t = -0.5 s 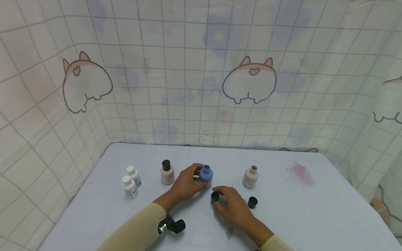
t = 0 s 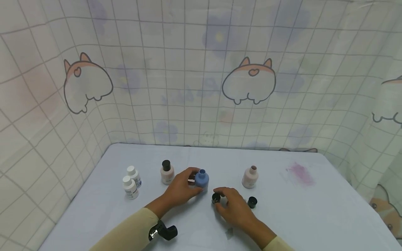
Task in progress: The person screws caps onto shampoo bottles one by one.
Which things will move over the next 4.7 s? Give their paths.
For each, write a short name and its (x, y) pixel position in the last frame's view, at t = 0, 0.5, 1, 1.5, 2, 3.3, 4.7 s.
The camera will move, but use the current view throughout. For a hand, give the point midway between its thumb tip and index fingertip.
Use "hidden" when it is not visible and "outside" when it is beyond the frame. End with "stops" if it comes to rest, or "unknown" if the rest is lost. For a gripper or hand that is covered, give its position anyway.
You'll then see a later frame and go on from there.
blue shampoo bottle: (202, 181) (200, 188) (199, 193) (200, 200) (202, 207) stops
black bottle cap: (216, 198) (218, 199) (219, 200) (220, 202) (221, 205) (215, 204) (213, 200)
left hand: (201, 178) (199, 183) (199, 189) (200, 196) (202, 203) (203, 206) (203, 206)
right hand: (214, 194) (216, 195) (217, 197) (218, 199) (218, 203) (213, 201) (209, 198)

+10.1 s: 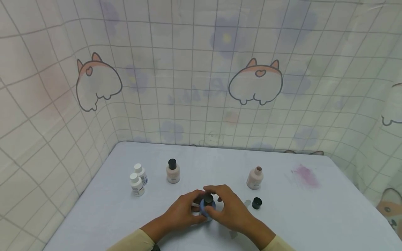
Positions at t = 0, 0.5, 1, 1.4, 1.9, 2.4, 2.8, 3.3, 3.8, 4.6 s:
right hand: (205, 195) (205, 196) (206, 196) (206, 197) (206, 197) (206, 197) (205, 196) (205, 197) (205, 197) (213, 198)

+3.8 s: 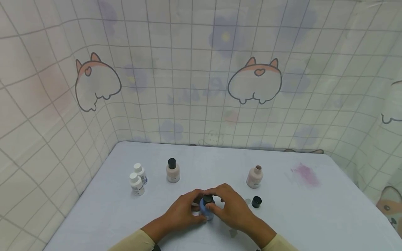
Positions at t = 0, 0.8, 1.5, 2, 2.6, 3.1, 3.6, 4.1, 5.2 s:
blue shampoo bottle: (207, 210) (208, 208) (207, 203) (206, 198) (206, 193) (205, 187) (204, 183) (205, 179) (205, 175)
black bottle cap: (208, 199) (208, 199) (207, 193) (206, 188) (206, 183) (205, 178) (205, 173) (206, 170) (205, 166)
left hand: (207, 203) (207, 203) (206, 199) (205, 194) (205, 188) (204, 183) (204, 179) (204, 176) (204, 172)
right hand: (205, 196) (212, 198) (218, 198) (219, 198) stops

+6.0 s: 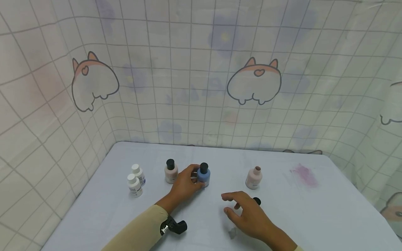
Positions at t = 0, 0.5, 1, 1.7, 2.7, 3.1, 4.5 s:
left hand: (202, 173) (201, 172) (203, 172) (216, 174) unknown
right hand: (222, 200) (226, 200) (232, 200) (240, 201) (245, 201) (248, 201) (252, 199)

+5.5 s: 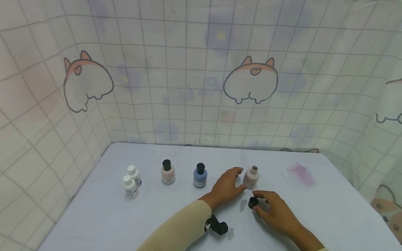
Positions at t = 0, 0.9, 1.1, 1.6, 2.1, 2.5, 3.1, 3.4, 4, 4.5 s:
pink shampoo bottle: (251, 178) (252, 177) (252, 177) (250, 177) (248, 179) (245, 184) (240, 188) (238, 189) (234, 195) (229, 200)
black bottle cap: (253, 202) (253, 202) (254, 202) (255, 202) (258, 199) (261, 198) (259, 198) (258, 197) (255, 198) (252, 200)
left hand: (242, 176) (247, 172) (248, 173) (247, 174) (246, 176) (243, 181) (237, 185) (236, 186) (232, 191) (228, 196)

